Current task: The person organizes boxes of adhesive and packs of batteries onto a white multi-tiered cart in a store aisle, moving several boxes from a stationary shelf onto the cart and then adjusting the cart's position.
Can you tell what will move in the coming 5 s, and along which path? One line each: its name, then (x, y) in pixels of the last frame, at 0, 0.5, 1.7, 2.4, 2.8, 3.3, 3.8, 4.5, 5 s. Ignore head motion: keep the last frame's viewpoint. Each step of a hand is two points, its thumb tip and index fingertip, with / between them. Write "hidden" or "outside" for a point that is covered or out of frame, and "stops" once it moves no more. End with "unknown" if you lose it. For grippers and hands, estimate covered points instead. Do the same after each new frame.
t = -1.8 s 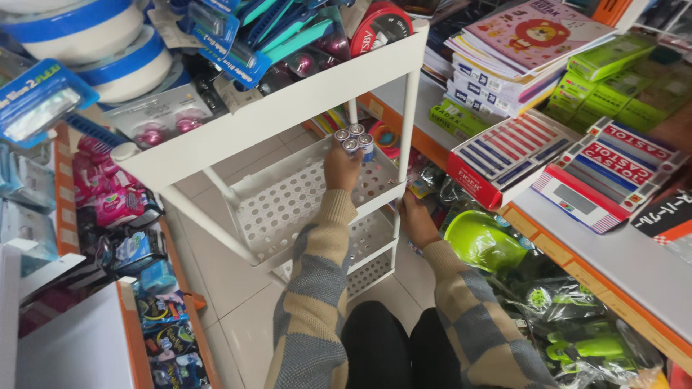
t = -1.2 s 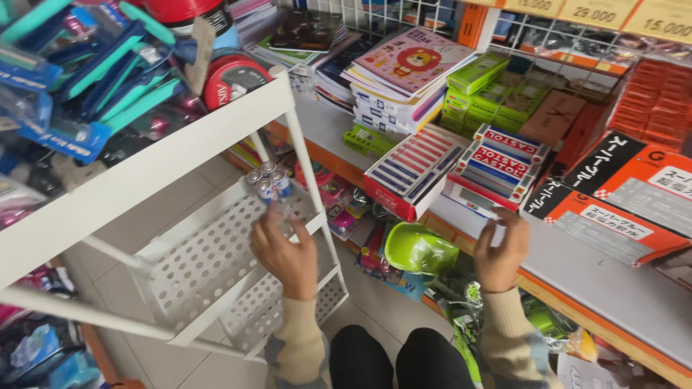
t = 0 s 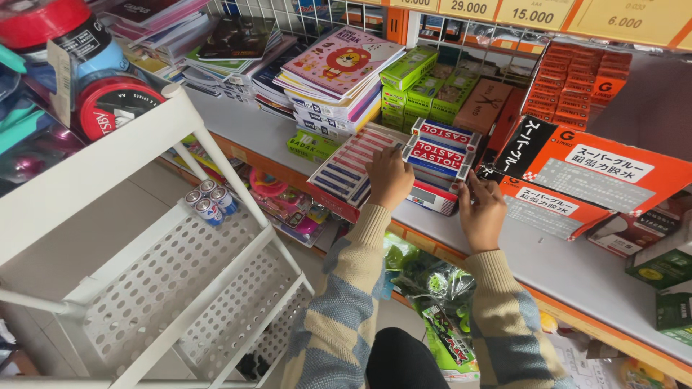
open Castol display carton: (437, 169) (439, 168) (433, 173) (425, 190) (429, 215) (431, 217) (433, 210) stops
red Eiger box with striped contents: (351, 169) (351, 169) (357, 170) (356, 169) (363, 169) (384, 160) stops
red and blue Castol glue box: (438, 157) (437, 157) (430, 206) (430, 206) (430, 206) (430, 206) (430, 206) (432, 199) (435, 199)
left hand: (405, 165)/(400, 157) (408, 171)/(402, 163) (368, 209)/(312, 185) (364, 210)/(309, 181) (364, 216)/(315, 181) (381, 204)/(339, 170) (377, 211)/(383, 209) (397, 202)/(397, 184) (397, 204)/(398, 186)
right hand: (462, 184)/(469, 170) (465, 191)/(472, 173) (443, 210)/(455, 192) (446, 228)/(446, 223) (460, 261)/(460, 253) (461, 265)/(467, 248) (473, 252)/(482, 234) (453, 229)/(470, 212) (454, 230)/(470, 211)

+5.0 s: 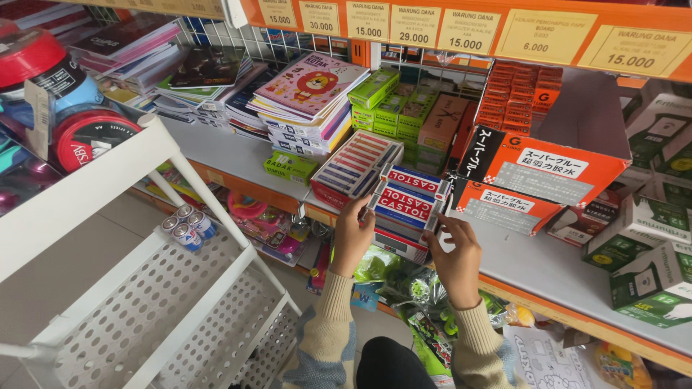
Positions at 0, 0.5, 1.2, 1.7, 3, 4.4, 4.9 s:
red and blue Castol glue box: (407, 205) (383, 206) (198, 277) (195, 284) (205, 284) (210, 280) (210, 280)
left hand: (371, 214)/(372, 196) (352, 215)/(345, 190) (165, 313)/(153, 299) (173, 314)/(169, 307) (189, 303)/(191, 305) (378, 198)/(373, 182) (378, 204)/(376, 195)
right hand: (426, 233)/(439, 215) (416, 228)/(428, 207) (237, 263)/(234, 248) (227, 264)/(224, 257) (220, 272)/(224, 260) (434, 219)/(449, 204) (435, 218)/(447, 205)

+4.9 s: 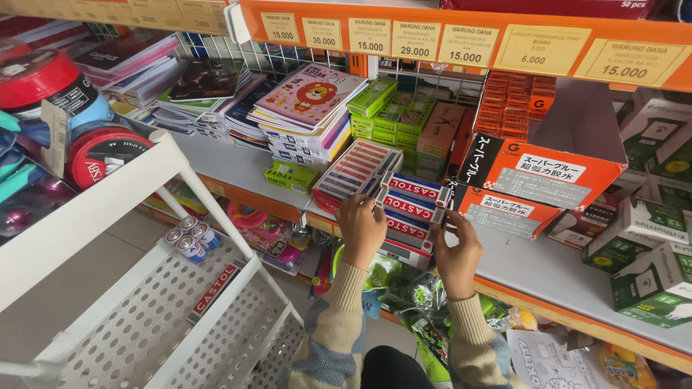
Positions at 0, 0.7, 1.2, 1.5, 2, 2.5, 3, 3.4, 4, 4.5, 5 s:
red and blue Castol glue box: (215, 291) (215, 291) (215, 291) (215, 291) (215, 291) hidden hidden hidden (177, 304) (155, 294) (150, 282)
red and blue Castol glue box: (409, 207) (388, 212) (281, 254) (249, 285) (201, 287) (203, 285) (204, 286) (203, 290) (172, 295) (148, 285) (142, 272)
left hand: (378, 211)/(376, 202) (369, 216)/(349, 193) (305, 271)/(279, 242) (259, 316)/(255, 284) (207, 311)/(192, 285) (206, 302)/(193, 283) (211, 302)/(196, 283) (200, 307)/(185, 321) (171, 330)/(142, 310) (134, 320)/(123, 311) (124, 308)/(120, 297)
right hand: (435, 224)/(446, 211) (407, 240)/(428, 221) (302, 295)/(306, 276) (267, 314)/(262, 298) (232, 269)/(229, 261) (226, 274)/(229, 268) (219, 283)/(227, 265) (216, 283)/(228, 268) (194, 286)/(206, 268) (181, 282)/(173, 262) (175, 292)/(172, 264)

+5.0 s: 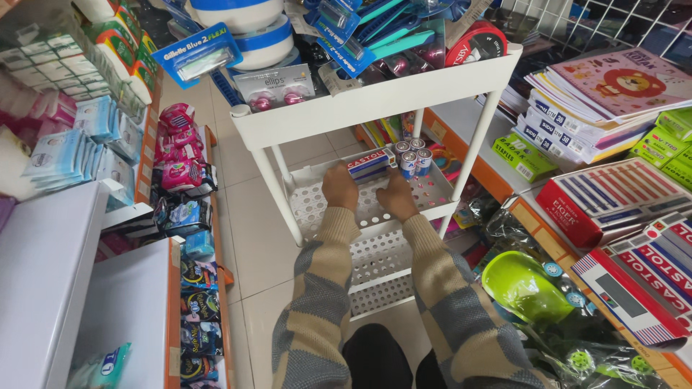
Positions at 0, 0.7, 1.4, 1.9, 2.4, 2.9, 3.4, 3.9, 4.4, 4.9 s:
red and blue Castol glue box: (369, 172) (366, 169) (366, 168) (368, 168) (385, 197) (401, 208) hidden hidden hidden hidden
red and blue Castol glue box: (368, 162) (365, 159) (365, 158) (366, 160) (383, 186) (400, 199) (404, 201) (422, 200) (413, 205) (413, 205)
red and blue Castol glue box: (682, 238) (682, 238) (682, 238) (682, 238) (682, 238) (682, 238) (682, 238) (682, 238) (682, 238) outside
left hand: (345, 179)/(346, 170) (340, 176)/(337, 165) (340, 176)/(339, 163) (347, 180)/(342, 164) (363, 211)/(361, 197) (386, 221)/(383, 210) (388, 217)/(389, 212) (414, 201)/(402, 204) (547, 240)/(545, 244) (652, 243)/(649, 208)
right hand: (379, 190)/(386, 169) (366, 191)/(386, 163) (365, 189)/(386, 162) (367, 186)/(392, 159) (409, 184)/(410, 183) (434, 199)/(437, 198) (438, 198)/(432, 203) (471, 241)/(473, 230) outside outside

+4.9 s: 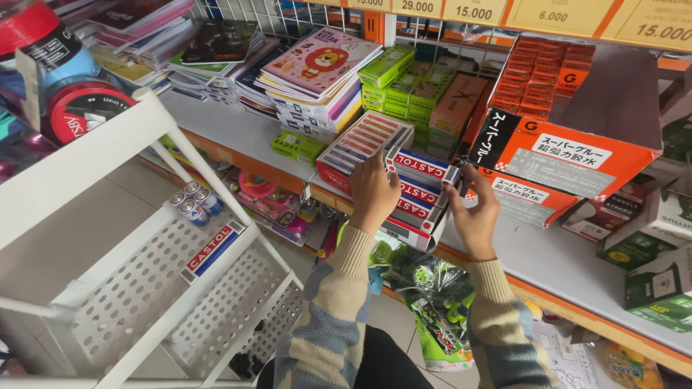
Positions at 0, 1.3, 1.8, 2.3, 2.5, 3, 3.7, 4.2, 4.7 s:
red and blue Castol glue box: (421, 165) (422, 170) (423, 170) (435, 175) (436, 172) (432, 177) (357, 199) (287, 273) (223, 275)
red and blue Castol glue box: (417, 192) (417, 192) (417, 192) (417, 192) (417, 192) (421, 194) (343, 215) (279, 281) (224, 283)
left hand: (396, 176)/(383, 152) (395, 181)/(387, 163) (396, 179)/(385, 160) (417, 176)/(404, 157) (417, 178)/(402, 158) (422, 182)/(397, 161) (349, 215)/(335, 197) (277, 272)/(277, 250) (216, 315)/(190, 300)
right hand: (445, 185)/(468, 163) (441, 187)/(461, 164) (442, 191)/(457, 161) (443, 196)/(455, 172) (442, 191)/(454, 169) (440, 197)/(457, 177) (358, 238)/(363, 213) (276, 256)/(280, 223) (220, 254)/(241, 230)

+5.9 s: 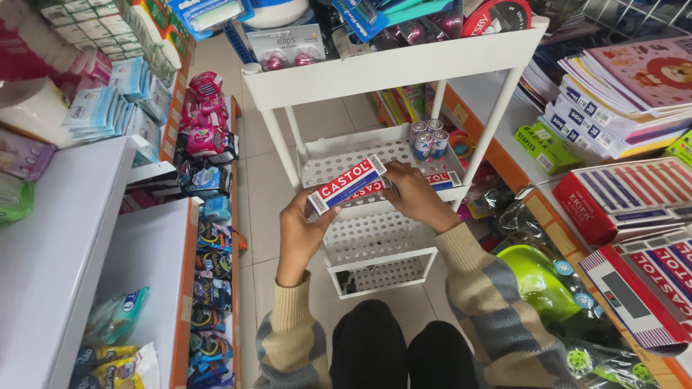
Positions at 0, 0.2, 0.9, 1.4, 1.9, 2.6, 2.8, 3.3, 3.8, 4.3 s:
red and blue Castol glue box: (347, 184) (342, 185) (355, 185) (353, 184) (358, 192) (358, 195) stops
left hand: (340, 210)/(326, 189) (337, 210)/(322, 189) (345, 205)/(334, 187) (338, 202)/(323, 181) (337, 187)/(332, 191) (340, 190)/(338, 197) (343, 187)/(335, 194) (302, 224)/(279, 203) (318, 232)/(319, 228) (319, 234)/(316, 231)
right hand: (381, 191)/(375, 179) (372, 196)/(372, 187) (382, 189)/(373, 180) (373, 194)/(372, 174) (376, 198)/(371, 184) (381, 196)/(371, 186) (380, 197)/(374, 189) (442, 188)/(449, 172) (459, 208)/(461, 199) (454, 211)/(455, 203)

